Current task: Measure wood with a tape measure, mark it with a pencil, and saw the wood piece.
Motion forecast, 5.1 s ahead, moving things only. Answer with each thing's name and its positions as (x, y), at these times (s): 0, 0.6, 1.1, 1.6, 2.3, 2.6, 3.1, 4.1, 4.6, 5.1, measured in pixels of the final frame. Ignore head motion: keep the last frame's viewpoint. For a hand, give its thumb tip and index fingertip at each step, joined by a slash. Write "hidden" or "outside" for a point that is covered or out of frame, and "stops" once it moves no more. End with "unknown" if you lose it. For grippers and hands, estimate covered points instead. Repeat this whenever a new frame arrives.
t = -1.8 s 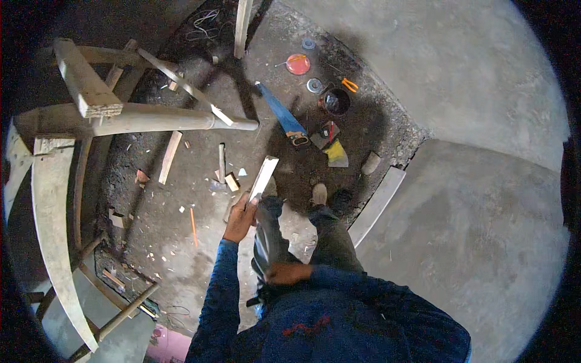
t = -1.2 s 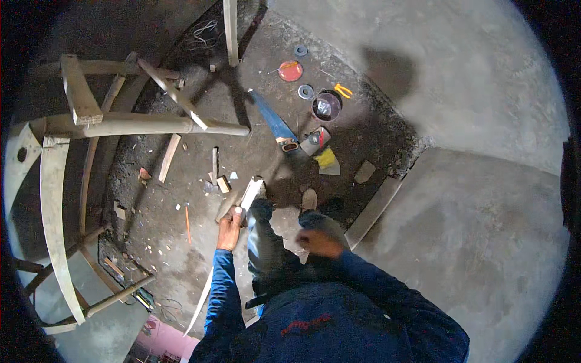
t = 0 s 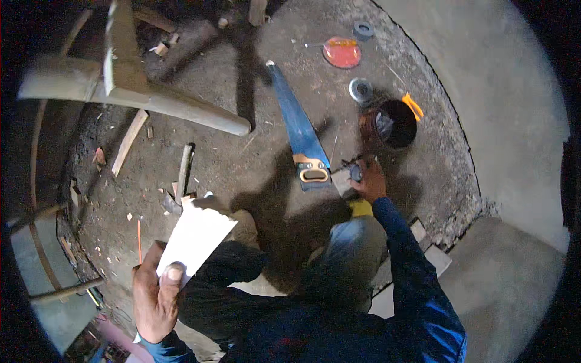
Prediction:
long pale wood strip: (182, 254) (202, 304) (187, 268) (182, 284) stops
black and red tape measure: (356, 172) (393, 165) (338, 173) (209, 274) (224, 267) (218, 275) (223, 268) (216, 266) (224, 277) (211, 295)
red pencil with white end: hidden hidden hidden hidden hidden hidden hidden (388, 151) (333, 193) (264, 232)
left hand: (171, 262)/(171, 263) (263, 256)/(249, 252) (237, 204)/(226, 203) (220, 241)/(217, 217) (207, 234)/(242, 228) (192, 251)/(233, 231) (203, 238)/(231, 229) (199, 258)/(219, 223) (230, 255)/(237, 227) (202, 254)/(220, 238)
right hand: (348, 182)/(360, 158) (390, 160)/(392, 152) (337, 167)/(340, 126) (234, 270)/(203, 241) (254, 248)/(249, 233) (257, 252)/(252, 243) (252, 254)/(249, 244) (381, 154)/(390, 155) (307, 201)/(305, 184) (229, 264)/(232, 248)

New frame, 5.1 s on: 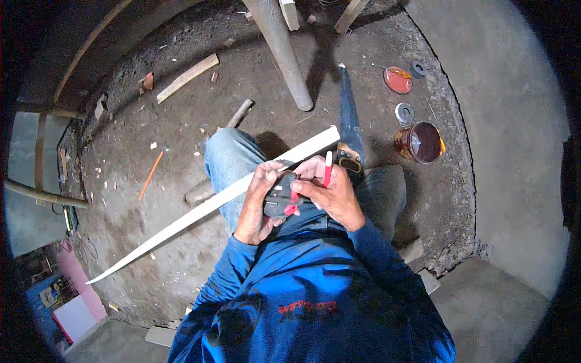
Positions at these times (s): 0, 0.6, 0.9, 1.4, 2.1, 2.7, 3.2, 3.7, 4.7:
long pale wood strip: (218, 201) (218, 201) (218, 201) (218, 201) (225, 207) (235, 196) stops
black and red tape measure: (281, 196) (288, 212) (288, 202) (223, 164) (233, 182) (241, 189) (248, 194) stops
red pencil with white end: (328, 172) (321, 181) (318, 176) (350, 107) (354, 140) (353, 141) (355, 144) (367, 142) (366, 136)
left hand: (269, 169)/(284, 167) (291, 207)/(288, 189) (303, 203)/(297, 188) (237, 158)/(235, 166) (248, 178)/(245, 186) (256, 190)/(253, 186) (259, 194)/(255, 190) (260, 192)/(258, 188) (258, 191)/(257, 185)
right hand: (296, 183)/(298, 174) (301, 196)/(302, 191) (298, 195)/(305, 196) (325, 110)/(329, 111) (336, 152)/(328, 139) (337, 151)/(327, 139) (340, 155)/(328, 139) (349, 142)/(344, 131) (342, 142)/(344, 139)

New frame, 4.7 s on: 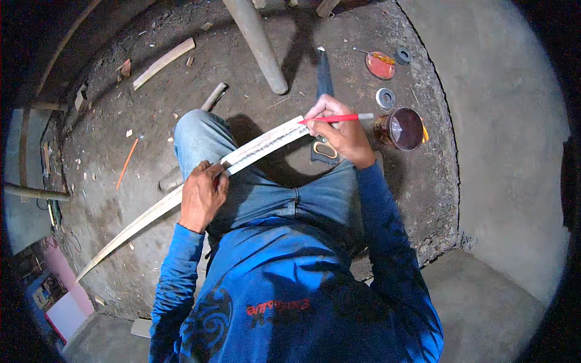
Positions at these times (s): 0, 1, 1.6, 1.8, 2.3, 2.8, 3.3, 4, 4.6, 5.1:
long pale wood strip: (200, 184) (185, 192) (183, 192) (182, 192) (180, 193) (179, 193) (179, 192) (183, 187) (190, 191) (190, 191)
black and red tape measure: (213, 176) (191, 179) (191, 182) (190, 184) (191, 184) (190, 183) (191, 183) (205, 180) (337, 176) (367, 159)
red pencil with white end: (336, 118) (325, 112) (313, 118) (309, 119) (305, 121) (309, 118) (303, 118) (353, 127) (344, 182) (356, 182)
left hand: (222, 176)/(222, 171) (207, 178)/(207, 171) (208, 181)/(209, 175) (210, 181)/(209, 174) (209, 182)/(208, 176) (210, 182)/(209, 174) (210, 183)/(209, 175) (220, 186)/(218, 184) (318, 172)/(309, 155) (347, 144)/(347, 139)
right hand: (309, 124)/(311, 121) (298, 123)/(298, 119) (293, 132)/(294, 127) (291, 133)/(292, 128) (286, 135)/(291, 127) (287, 130)/(292, 125) (283, 129)/(288, 124) (332, 114)/(320, 112) (332, 170)/(334, 164) (332, 179)/(348, 156)

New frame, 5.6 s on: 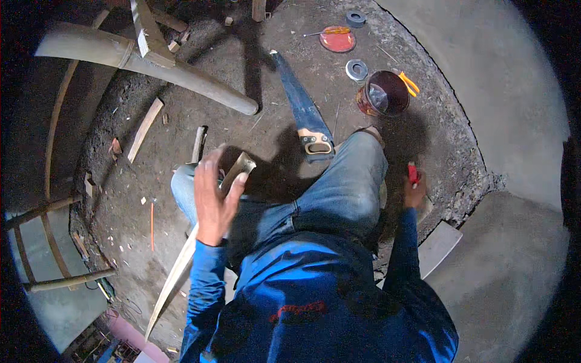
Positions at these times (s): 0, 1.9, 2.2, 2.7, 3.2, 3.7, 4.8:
long pale wood strip: (192, 241) (201, 222) (193, 237) (195, 247) stops
black and red tape measure: (413, 174) (394, 184) stops
red pencil with white end: hidden (320, 128) (326, 122) (336, 112) outside outside hidden
blue hand saw with wooden handle: (304, 109) (302, 95) (343, 72) (317, 91) (283, 102) stops
orange hacksaw blade: (152, 226) (152, 226) (152, 226) (152, 226) (152, 226) (158, 241) (101, 179)
left hand: (245, 177)/(226, 150) (259, 154)/(252, 144) (256, 153)/(252, 141) (190, 175)/(182, 163) (161, 216)/(155, 215) (161, 217)/(156, 215) (72, 231)/(72, 228)
right hand: (408, 175)/(418, 169) (307, 135)/(314, 135) (361, 131)/(366, 128) (326, 121)/(339, 118) (152, 2)/outside outside (75, 61)/(93, 17)

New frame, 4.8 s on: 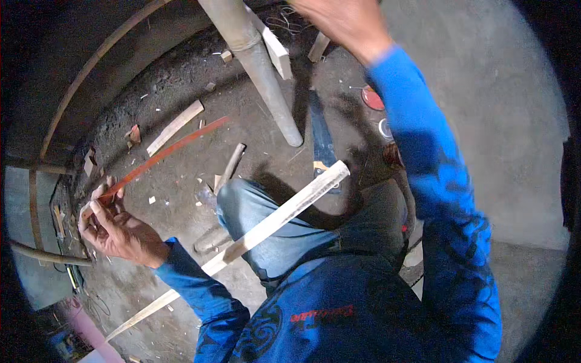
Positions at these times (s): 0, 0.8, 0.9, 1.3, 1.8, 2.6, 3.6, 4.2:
long pale wood strip: (236, 250) (230, 239) (226, 240) (224, 240) (229, 239) (232, 236) (235, 234) (236, 232)
red pencil with white end: hidden (381, 204) (372, 203) (360, 194) (361, 193) (379, 183) (361, 180) (371, 182)
orange hacksaw blade: (163, 153) (357, 169) (342, 169) (332, 165) (332, 164) (337, 172) (334, 166) (337, 170)
left hand: (95, 202)/(94, 198) (330, 182)/(320, 165) (323, 183)/(312, 167) (327, 172)/(318, 165) (326, 170)/(313, 167) (327, 169)/(314, 161) stops
right hand: (263, 1)/outside (376, 200)/(373, 195) (362, 199)/(358, 196) (349, 190)/(346, 192) (350, 191)/(349, 190) (376, 174)/(371, 172) (352, 175)/(354, 170) (362, 177)/(363, 172)

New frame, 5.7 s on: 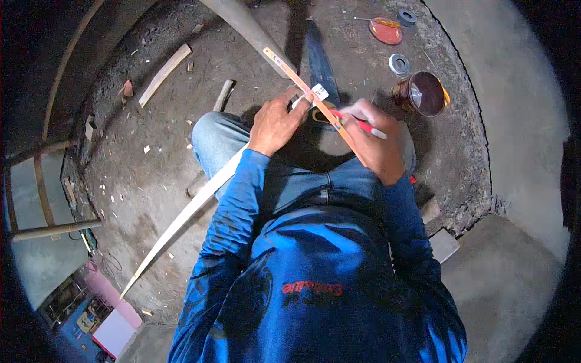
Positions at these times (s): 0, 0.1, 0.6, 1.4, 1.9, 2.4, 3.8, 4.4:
long pale wood strip: (221, 178) (222, 176) (218, 180) (220, 182) (217, 182) (219, 179) (215, 178) (209, 194)
red pencil with white end: (361, 124) (374, 129) (385, 116) hidden hidden (357, 106) (361, 126) (352, 127)
orange hacksaw blade: (318, 103) (319, 103) (361, 60) (382, 95) (382, 95) (373, 93) (437, 53) (448, 68)
left hand: (307, 99)/(300, 94) (308, 98)/(301, 92) (299, 101)/(287, 102) (306, 108)/(294, 102) (303, 108)/(291, 103) (300, 103)/(289, 99) (333, 69)/(323, 74) (334, 70)/(324, 77)
right hand: (348, 117)/(347, 116) (367, 117)/(364, 115) (361, 109)/(352, 113) (316, 121)/(317, 113) (313, 124)/(314, 113) (350, 108)/(354, 111) (350, 114)/(346, 121) (342, 118)/(340, 128)

